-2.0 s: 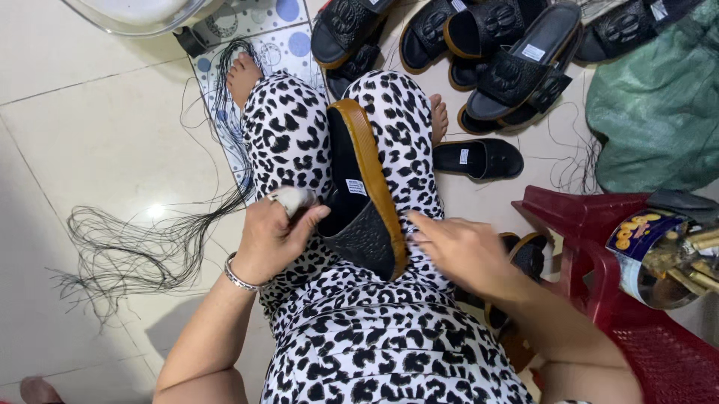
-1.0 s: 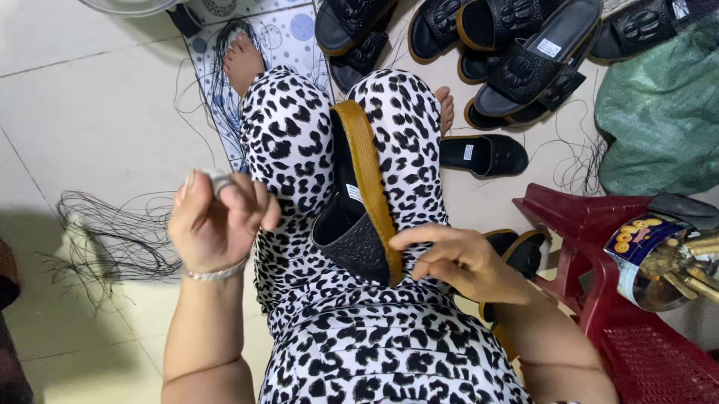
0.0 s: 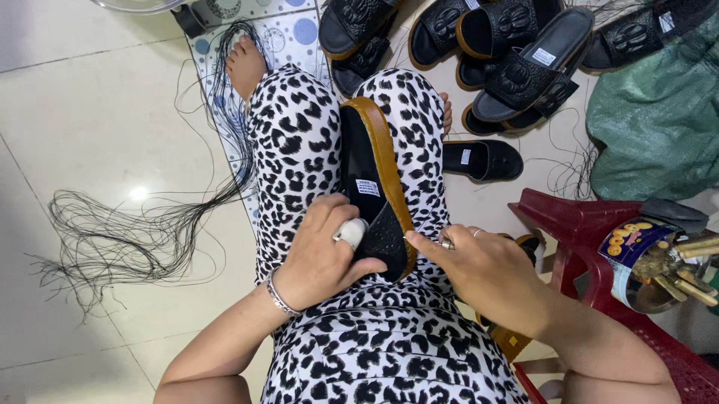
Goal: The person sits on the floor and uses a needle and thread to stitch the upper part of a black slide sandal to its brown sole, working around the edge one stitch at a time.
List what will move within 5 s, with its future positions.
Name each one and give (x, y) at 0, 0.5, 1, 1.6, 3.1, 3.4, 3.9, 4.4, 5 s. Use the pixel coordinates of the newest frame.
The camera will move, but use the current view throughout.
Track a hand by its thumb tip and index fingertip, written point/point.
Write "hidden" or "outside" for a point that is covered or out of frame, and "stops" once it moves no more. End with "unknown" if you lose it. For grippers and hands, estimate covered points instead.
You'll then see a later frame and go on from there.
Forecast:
stitching awl needle: (443, 241) (420, 238) hidden hidden (517, 186) hidden hidden hidden hidden
left hand: (389, 263)/(352, 239) (329, 242)/(320, 238) (357, 220)/(361, 219) (306, 191)/(306, 186) (175, 138)/(153, 140) (374, 255)/(342, 186) (400, 273)/(392, 209) (400, 270)/(397, 213) (391, 266)/(382, 206)
right hand: (446, 253)/(410, 238) (408, 246)/(409, 228) (496, 249)/(480, 225) (440, 233)/(425, 222) (499, 186)/(501, 156) (436, 253)/(413, 235) (443, 246)/(409, 234) (452, 245)/(409, 230) (394, 234)/(395, 214)

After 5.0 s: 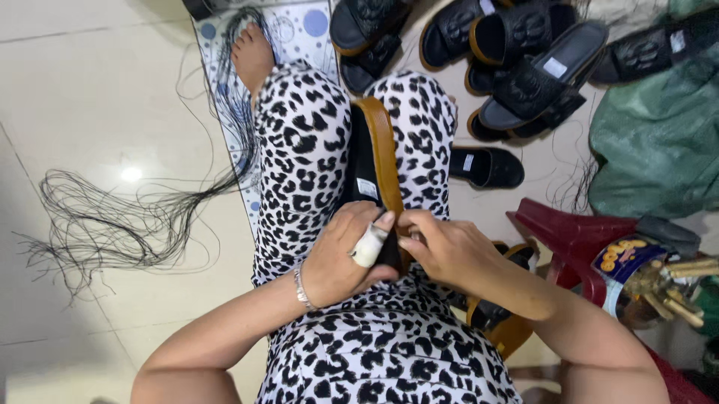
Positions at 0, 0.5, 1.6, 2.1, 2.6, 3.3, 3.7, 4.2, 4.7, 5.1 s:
black slide sandal with brown sole: (374, 187) (384, 199) (377, 197) (377, 197) (377, 197) (377, 197) (385, 196) (384, 199) stops
stitching awl needle: hidden (425, 244) hidden hidden hidden hidden (449, 249) (422, 244) (465, 248) (501, 251)
left hand: (398, 273)/(393, 213) (374, 236)/(377, 228) (320, 250)/(312, 235) (266, 203)/(265, 185) (178, 64)/(231, 71) (286, 194)/(254, 169) (388, 270)/(353, 254) (347, 255)/(345, 254) (344, 203)/(344, 194) (229, 150)/(229, 143)
right hand: (401, 241)/(403, 219) (418, 249)/(416, 226) (446, 299)/(452, 306) (626, 180)/(622, 171) (427, 261)/(421, 262) (482, 237)/(470, 233) (458, 269)/(418, 246) (417, 254)/(414, 232) (509, 269)/(502, 254) (456, 238)/(463, 227)

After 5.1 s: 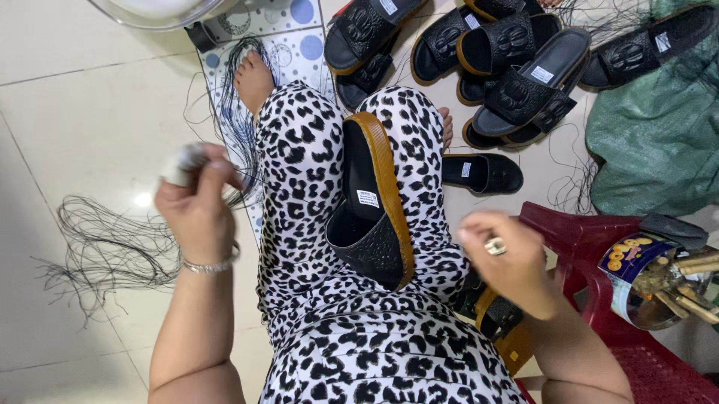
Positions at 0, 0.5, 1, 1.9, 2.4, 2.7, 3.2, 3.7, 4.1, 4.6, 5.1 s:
stitching awl needle: (493, 246) (486, 253) (500, 216) hidden hidden hidden (406, 238) (418, 238) (418, 241) (419, 242) hidden
left hand: (227, 159)/(226, 152) (346, 232)/(342, 230) (294, 217)/(294, 210) (164, 92)/(196, 113) (302, 194)/(254, 156) (392, 290)/(379, 206) (402, 269)/(388, 208) (328, 250)/(328, 243) (327, 253)/(306, 265) (374, 239)/(372, 234) (307, 184)/(297, 165)
right hand: (449, 235)/(454, 224) (445, 262)/(449, 246) (523, 204)/(512, 195) (455, 232)/(446, 267) (460, 240)/(448, 230) (441, 250)/(413, 239) (452, 256)/(407, 235) (412, 246)/(409, 224) (410, 250)/(406, 226) (415, 251)/(412, 225) (449, 269)/(444, 275)

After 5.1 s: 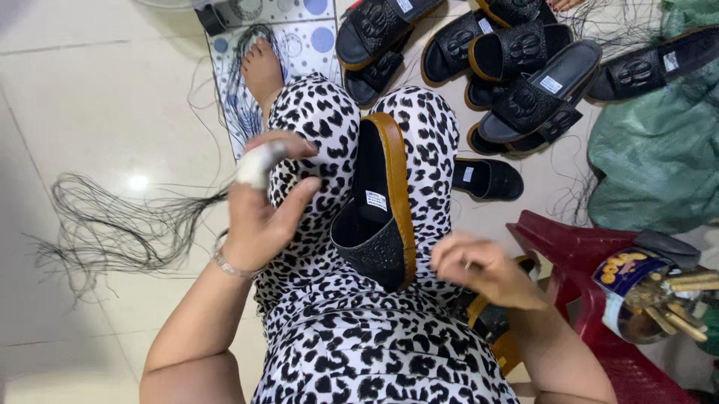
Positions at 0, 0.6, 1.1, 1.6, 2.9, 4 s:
stitching awl needle: hidden hidden hidden hidden (449, 247) (419, 247)
left hand: (317, 177)/(309, 158) (330, 240)/(321, 229) (291, 188)/(284, 199) (172, 95)/(203, 115) (386, 260)/(350, 266) (364, 234)/(368, 237)
right hand: (451, 270)/(445, 276) (441, 264)/(441, 261) (457, 233)/(453, 227) (564, 224)/(542, 211) (459, 264)/(420, 236) (413, 256)/(412, 236)

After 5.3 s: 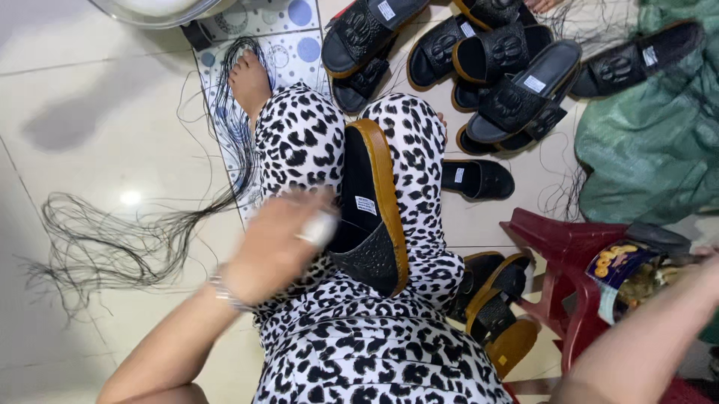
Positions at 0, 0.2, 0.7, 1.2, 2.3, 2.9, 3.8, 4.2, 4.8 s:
left hand: (302, 216)/(310, 208) (338, 227)/(312, 243) (287, 168)/(306, 204) (346, 246)/(336, 252) (341, 248)/(337, 241) (370, 249)/(368, 247) (332, 251)/(313, 253) (231, 184)/(234, 194) (133, 57)/(180, 80)
right hand: (699, 233)/(690, 226) (496, 235)/(489, 214) (448, 221)/(443, 258) (433, 254)/(410, 231) (407, 254)/(399, 228) (443, 257)/(424, 232) (431, 266)/(417, 262) (678, 186)/(662, 185) (426, 260)/(418, 267)

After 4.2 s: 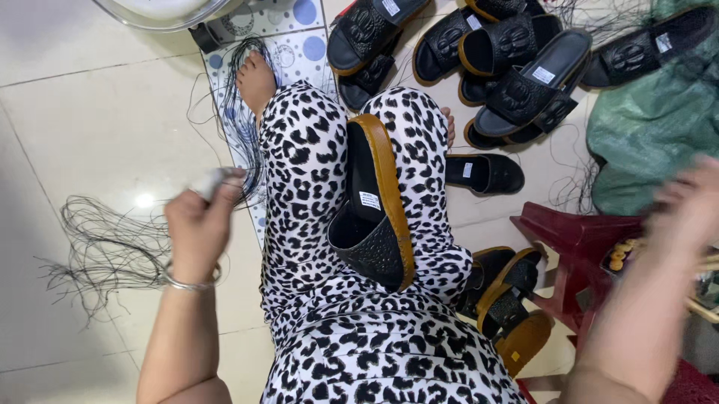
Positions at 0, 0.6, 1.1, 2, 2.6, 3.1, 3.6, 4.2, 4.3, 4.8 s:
stitching awl needle: hidden hidden hidden (415, 240) (487, 244) hidden hidden (449, 226) (459, 257) hidden
left hand: (241, 182)/(244, 191) (146, 59)/(190, 80) (167, 131)/(183, 137) (348, 254)/(339, 252) (317, 196)/(320, 188) (355, 237)/(362, 223) (203, 169)/(209, 191) (174, 97)/(204, 116) (175, 96)/(205, 117) (186, 109)/(216, 131)
right hand: (696, 176)/(679, 176) (434, 253)/(427, 260) (486, 200)/(485, 196) (403, 245)/(406, 233) (486, 265)/(482, 255) (435, 228)/(423, 221) (682, 175)/(691, 178) (434, 235)/(412, 227) (429, 269)/(413, 251) (440, 224)/(433, 253)

